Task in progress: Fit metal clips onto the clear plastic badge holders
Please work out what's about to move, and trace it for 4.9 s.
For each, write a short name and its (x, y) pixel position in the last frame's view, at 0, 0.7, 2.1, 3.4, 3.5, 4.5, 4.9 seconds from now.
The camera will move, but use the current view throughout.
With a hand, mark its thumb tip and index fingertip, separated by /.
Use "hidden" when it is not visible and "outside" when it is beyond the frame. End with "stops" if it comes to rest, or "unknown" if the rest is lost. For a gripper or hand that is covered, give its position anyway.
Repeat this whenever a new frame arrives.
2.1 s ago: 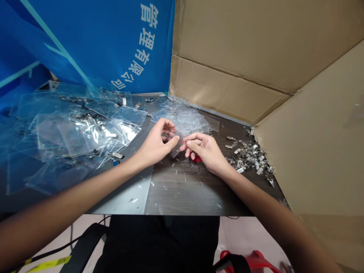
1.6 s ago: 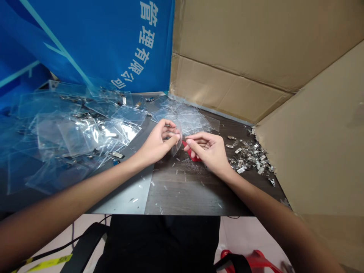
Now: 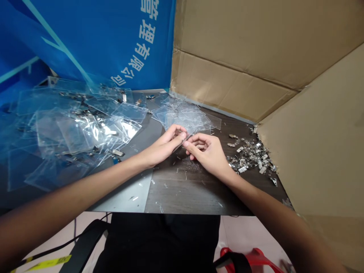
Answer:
left hand: (188, 133)/(186, 135) (192, 149)/(192, 134) (187, 136)/(181, 138) (188, 135)/(177, 130) (190, 136)/(179, 131) (189, 138)/(181, 133) (188, 139)/(183, 133)
right hand: (178, 146)/(186, 147) (183, 144)/(181, 144) (194, 138)/(189, 139) (184, 141)/(186, 147) (184, 139)/(187, 145) (186, 145)/(189, 143) (187, 147)/(187, 143)

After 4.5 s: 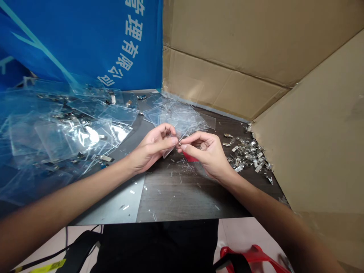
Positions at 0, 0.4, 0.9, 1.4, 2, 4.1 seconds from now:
clear plastic badge holder: (169, 146) (172, 145) (172, 146) (171, 144) (170, 144) (71, 85)
left hand: (181, 141)/(174, 135) (179, 141)/(175, 135) (181, 143)/(176, 135) (182, 140)/(176, 137) (183, 145)/(178, 142) (93, 89)/(85, 76)
right hand: (178, 148)/(182, 146) (179, 149)/(179, 145) (178, 146)/(182, 144) (177, 143)/(182, 147) (176, 150)/(174, 142) (230, 138)/(225, 135)

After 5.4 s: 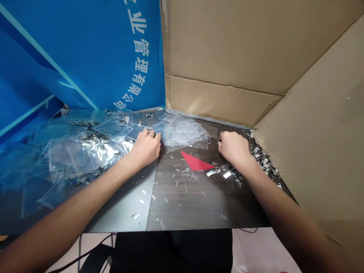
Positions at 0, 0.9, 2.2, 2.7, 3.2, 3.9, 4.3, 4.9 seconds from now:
clear plastic badge holder: hidden hidden hidden hidden (176, 165) (176, 150) (174, 153) (180, 162)
left hand: (158, 143)/(158, 140) (168, 151)/(178, 144) (166, 147)/(168, 142) (165, 139)/(165, 145) (167, 151)/(167, 158) (178, 148)/(176, 133) (179, 149)/(176, 145) (185, 158)/(187, 153)
right hand: (222, 142)/(222, 143) (218, 142)/(217, 143) (214, 144)/(214, 144) (212, 142)/(211, 142) (183, 151)/(184, 158) (181, 152)/(186, 156) (183, 153)/(184, 156) (187, 156)/(185, 163)

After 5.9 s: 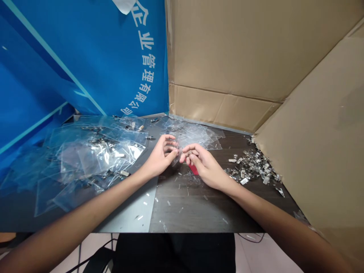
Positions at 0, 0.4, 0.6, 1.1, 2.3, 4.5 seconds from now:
metal badge clip: hidden (194, 153) (195, 153) (195, 151) hidden (192, 161)
left hand: (180, 152)/(174, 140) (180, 152)/(175, 143) (181, 154)/(176, 144) (182, 153)/(176, 145) (184, 155)/(180, 148) (183, 158)/(183, 132)
right hand: (188, 154)/(183, 154) (192, 161)/(186, 149) (190, 159)/(188, 150) (186, 153)/(191, 150) (183, 153)/(184, 157) (179, 166)/(186, 162)

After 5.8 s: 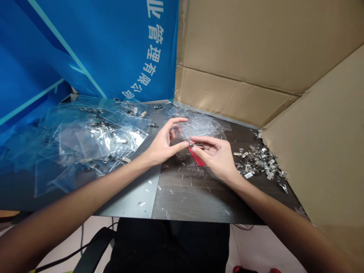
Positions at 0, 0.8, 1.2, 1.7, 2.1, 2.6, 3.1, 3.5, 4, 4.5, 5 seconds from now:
clear plastic badge holder: (181, 140) (185, 140) (185, 136) (115, 95) hidden hidden hidden hidden hidden hidden hidden
metal badge clip: (195, 145) (200, 146) (200, 143) (135, 109) hidden hidden hidden hidden hidden hidden hidden
clear plastic badge holder: hidden hidden hidden (196, 135) (197, 135) (196, 134) (187, 151) (183, 147) (184, 151) stops
metal badge clip: hidden hidden hidden hidden hidden hidden hidden hidden (237, 152) (212, 140) (201, 143)
left hand: (192, 144)/(187, 121) (192, 147)/(190, 124) (192, 142)/(190, 120) (136, 110)/(108, 77) unknown
right hand: (189, 148)/(189, 140) (191, 149)/(193, 145) (193, 146)/(195, 139) (196, 146)/(196, 133) (203, 142)/(202, 140) (208, 131)/(201, 133) (195, 146)/(186, 144) (210, 135)/(204, 131) (243, 158)/(239, 153) (207, 142)/(201, 140) (196, 139)/(201, 144)

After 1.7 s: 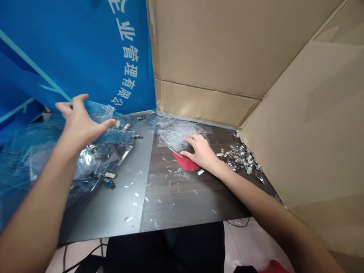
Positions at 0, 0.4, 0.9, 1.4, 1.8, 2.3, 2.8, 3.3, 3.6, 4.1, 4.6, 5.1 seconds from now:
clear plastic badge holder: (181, 143) (182, 142) (179, 142) (171, 159) (167, 156) (170, 159) (172, 158) (171, 159) (171, 158) (169, 157) (168, 154) (168, 153)
metal badge clip: hidden hidden hidden hidden hidden (220, 154) (193, 146) (183, 150) (187, 150) (182, 153) (185, 151) (188, 152)
right hand: (182, 152)/(181, 140) (188, 148)/(187, 146) (189, 138)/(184, 141) (177, 154)/(168, 153) (191, 142)/(185, 139) (225, 158)/(221, 154) (189, 148)/(185, 147) (177, 148)/(184, 151) (173, 157)/(183, 155) (172, 159)/(174, 153) (173, 154)/(178, 152) (172, 156)/(175, 153)

